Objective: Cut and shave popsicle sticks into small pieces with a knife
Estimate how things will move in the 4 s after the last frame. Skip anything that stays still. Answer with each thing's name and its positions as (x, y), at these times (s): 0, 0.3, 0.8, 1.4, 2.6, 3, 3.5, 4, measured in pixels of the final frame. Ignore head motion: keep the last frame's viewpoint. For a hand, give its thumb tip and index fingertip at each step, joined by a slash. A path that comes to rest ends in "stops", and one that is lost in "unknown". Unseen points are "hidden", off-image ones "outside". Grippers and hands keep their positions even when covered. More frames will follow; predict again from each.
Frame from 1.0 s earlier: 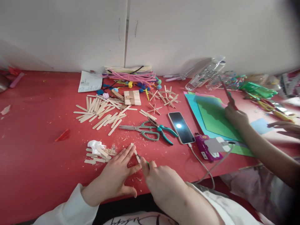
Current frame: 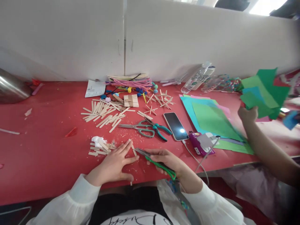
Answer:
utility knife with black and green grip: (153, 161) (156, 157) (152, 149) (144, 134) (133, 124) stops
wooden popsicle stick: (134, 150) (134, 149) (134, 152) (131, 139) (129, 131) (127, 128) (128, 129) (128, 130)
left hand: (134, 180)/(139, 158) (133, 175)/(139, 156) (133, 147)/(133, 150) (128, 135)/(128, 139) (126, 130)/(126, 134) (119, 129)/(120, 134) (125, 130)/(125, 130) (124, 129)/(123, 132)
right hand: (150, 157)/(143, 152) (152, 157)/(147, 145) (151, 155)/(149, 141) (145, 141)/(143, 129) (133, 127)/(134, 135) (136, 124)/(135, 133) (134, 127)/(134, 136) (133, 129)/(133, 137)

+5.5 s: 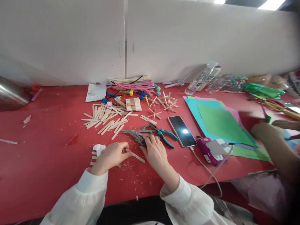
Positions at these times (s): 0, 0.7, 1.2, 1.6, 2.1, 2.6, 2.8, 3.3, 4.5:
utility knife with black and green grip: (140, 139) (151, 153) (153, 170) (150, 168) (145, 163) (142, 157) (151, 162) (154, 165) hidden
left hand: (132, 152)/(127, 153) (131, 158)/(135, 154) (138, 164)/(133, 143) (136, 160)/(133, 143) (138, 161)/(134, 144) (137, 159)/(134, 145) (139, 162)/(134, 145) (139, 163)/(133, 144) (138, 159)/(134, 145)
right hand: (144, 145)/(142, 139) (154, 158)/(151, 151) (155, 173)/(148, 160) (154, 173)/(147, 162) (154, 176)/(144, 163) (153, 170)/(147, 170) (155, 164)/(145, 162) (157, 168)/(147, 158) unknown

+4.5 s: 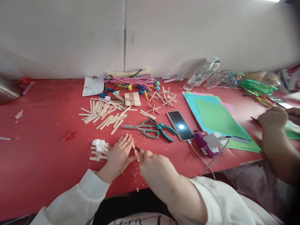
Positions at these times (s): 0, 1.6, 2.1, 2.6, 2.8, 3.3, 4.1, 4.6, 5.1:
utility knife with black and green grip: hidden (144, 155) (145, 154) (147, 153) (152, 151) (153, 151) (154, 165) (153, 168) (158, 165)
left hand: (138, 153)/(133, 140) (139, 155)/(133, 139) (134, 151)/(134, 140) (136, 152)/(133, 139) (137, 153)/(133, 139) (136, 153)/(134, 140) (134, 147)/(133, 148) (132, 143)/(133, 149) (134, 147)/(137, 151)

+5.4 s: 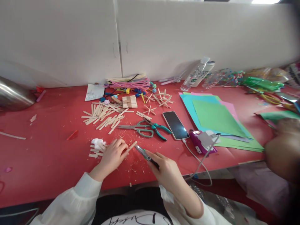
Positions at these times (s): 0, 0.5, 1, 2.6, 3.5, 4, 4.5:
utility knife with black and green grip: (150, 159) (150, 162) (148, 160) (132, 147) (144, 156) (140, 151) (137, 148)
left hand: (127, 150)/(126, 151) (130, 169)/(132, 153) (128, 178)/(136, 153) (132, 186)/(136, 155) (130, 180)/(138, 155) (132, 181)/(137, 155) (133, 186)/(137, 155)
right hand: (151, 161)/(145, 152) (152, 165)/(145, 155) (151, 163)/(144, 153) (135, 152)/(136, 155) (148, 159)/(141, 150) (149, 160)/(143, 157) (141, 152)/(141, 157)

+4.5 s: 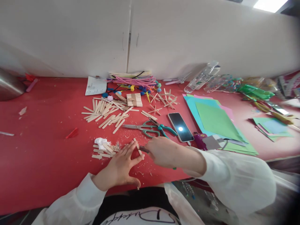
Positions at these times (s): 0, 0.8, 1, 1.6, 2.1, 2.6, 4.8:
utility knife with black and green grip: (147, 150) (161, 158) (167, 161) (166, 164) (162, 167) (161, 168) hidden
left hand: (143, 190)/(143, 156) (140, 182)/(143, 156) (136, 155)/(139, 149) (138, 145)/(137, 150) (131, 152)/(137, 147) (135, 157)/(135, 155) (145, 178)/(139, 155)
right hand: (152, 155)/(152, 160) (160, 160)/(154, 151) (166, 163)/(162, 152) (167, 167)/(161, 155) (165, 172)/(156, 159) (164, 170)/(156, 158) unknown

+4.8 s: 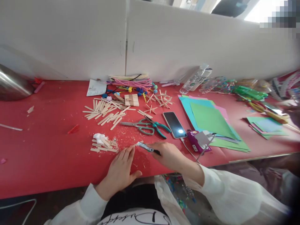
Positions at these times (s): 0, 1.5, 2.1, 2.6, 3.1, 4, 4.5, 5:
utility knife with black and green grip: hidden (150, 155) (146, 150) (145, 147) (149, 149) (146, 150) (143, 149) (142, 147)
left hand: (139, 170)/(134, 149) (134, 178)/(140, 152) (138, 180)/(140, 152) (139, 181)/(140, 152) (139, 180)/(140, 152) (140, 179)/(140, 154) stops

